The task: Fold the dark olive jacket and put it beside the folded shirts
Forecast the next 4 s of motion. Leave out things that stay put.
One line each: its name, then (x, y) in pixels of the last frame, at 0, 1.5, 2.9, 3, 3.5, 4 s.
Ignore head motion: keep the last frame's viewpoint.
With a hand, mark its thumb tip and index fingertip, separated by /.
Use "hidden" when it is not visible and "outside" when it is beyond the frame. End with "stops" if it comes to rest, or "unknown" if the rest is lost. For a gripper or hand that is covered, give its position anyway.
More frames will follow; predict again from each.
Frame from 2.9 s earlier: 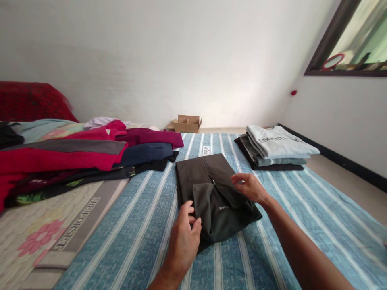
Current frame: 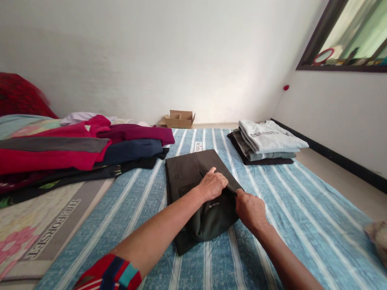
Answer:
left hand: (223, 185)/(223, 188) (203, 216)/(201, 222) (216, 224)/(210, 228) (214, 224)/(209, 229) (212, 221)/(209, 232) (207, 220)/(206, 232)
right hand: (239, 196)/(239, 200) (243, 203)/(244, 211) (233, 210)/(234, 219) (234, 210)/(234, 218) (225, 216)/(227, 220) (228, 217)/(228, 224)

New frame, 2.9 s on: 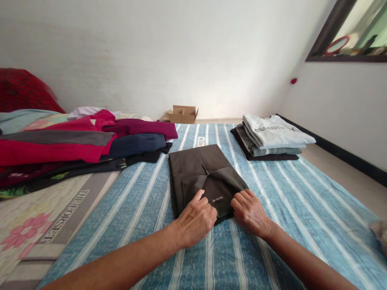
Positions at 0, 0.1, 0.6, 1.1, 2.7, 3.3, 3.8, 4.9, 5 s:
left hand: (217, 216)/(211, 220) (216, 216)/(211, 221) (213, 213)/(210, 224) (208, 212)/(208, 223) (208, 235)/(211, 238) (205, 227)/(207, 234) unknown
right hand: (235, 204)/(236, 212) (235, 204)/(235, 211) (226, 209)/(228, 213) (229, 210)/(230, 217) (223, 229)/(215, 222) (225, 227)/(218, 224) (232, 220)/(229, 224) (207, 227)/(202, 225) (207, 227)/(202, 224)

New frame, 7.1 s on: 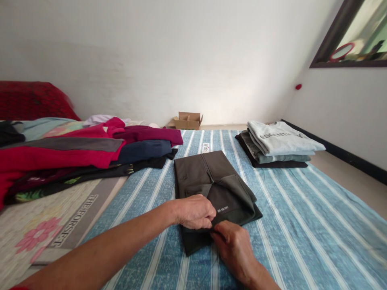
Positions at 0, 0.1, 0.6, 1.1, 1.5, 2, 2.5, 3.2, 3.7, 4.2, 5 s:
left hand: (208, 227)/(202, 227) (209, 226)/(203, 227) (202, 220)/(204, 218) (197, 239)/(193, 228) (202, 232)/(198, 233) (206, 230)/(198, 232) (205, 229)/(198, 230) (205, 231)/(199, 231) (204, 234)/(199, 233) (205, 232)/(199, 230) (207, 227)/(199, 231)
right hand: (216, 233)/(215, 240) (217, 233)/(216, 239) (212, 230)/(212, 237) (213, 231)/(214, 237) (213, 230)/(217, 238) (212, 230)/(217, 236) (210, 232)/(213, 236) (210, 230)/(210, 241) (207, 230)/(209, 241) (208, 231)/(207, 240) (211, 232)/(210, 243)

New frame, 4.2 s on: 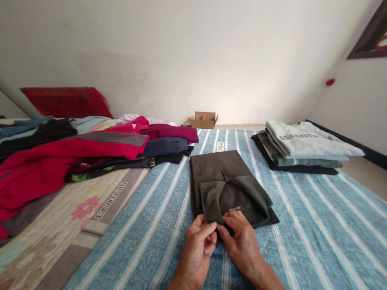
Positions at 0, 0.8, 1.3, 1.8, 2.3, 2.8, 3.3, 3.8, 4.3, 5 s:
left hand: (218, 225)/(212, 223) (220, 221)/(212, 224) (217, 222)/(211, 212) (211, 220)/(224, 222) (215, 218)/(216, 220) (217, 217)/(216, 220) (219, 217)/(218, 220) (217, 217)/(216, 220) (216, 218)/(216, 223) (214, 220)/(217, 227)
right hand: (220, 225)/(219, 234) (223, 227)/(222, 237) (223, 226)/(224, 237) (222, 227)/(221, 234) (218, 227)/(216, 225) (222, 226)/(219, 229) (225, 226)/(222, 226) (223, 227)/(228, 234) (226, 225)/(225, 231) (226, 230)/(223, 234)

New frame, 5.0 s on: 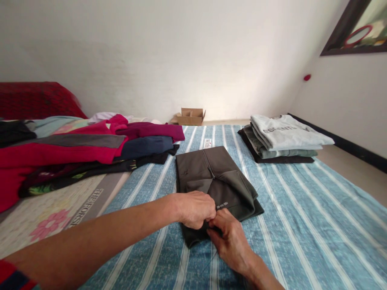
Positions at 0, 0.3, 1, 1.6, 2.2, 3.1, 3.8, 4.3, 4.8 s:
left hand: (200, 221)/(203, 228) (201, 222)/(200, 228) (202, 204)/(200, 212) (203, 222)/(198, 224) (201, 219)/(195, 225) (202, 221)/(196, 221) (207, 221)/(204, 222) (202, 221)/(196, 220) (202, 222)/(200, 216)
right hand: (213, 230)/(210, 234) (211, 229)/(207, 232) (213, 224)/(211, 228) stops

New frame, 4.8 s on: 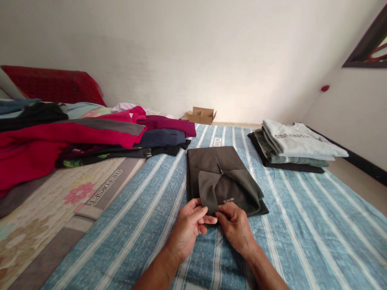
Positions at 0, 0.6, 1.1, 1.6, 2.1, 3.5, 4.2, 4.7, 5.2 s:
left hand: (211, 208)/(208, 204) (207, 211)/(204, 206) (206, 211)/(218, 204) (211, 208)/(209, 215) (207, 211)/(207, 219) (248, 206)/(247, 206) (244, 212)/(248, 215) (227, 194)/(228, 192) (211, 189)/(215, 181)
right hand: (218, 212)/(218, 222) (214, 213)/(216, 223) (214, 213)/(214, 220) (216, 213)/(211, 216) (220, 214)/(216, 219) (253, 196)/(256, 195) (257, 202)/(252, 194) (252, 203)/(254, 204) (256, 208)/(259, 218)

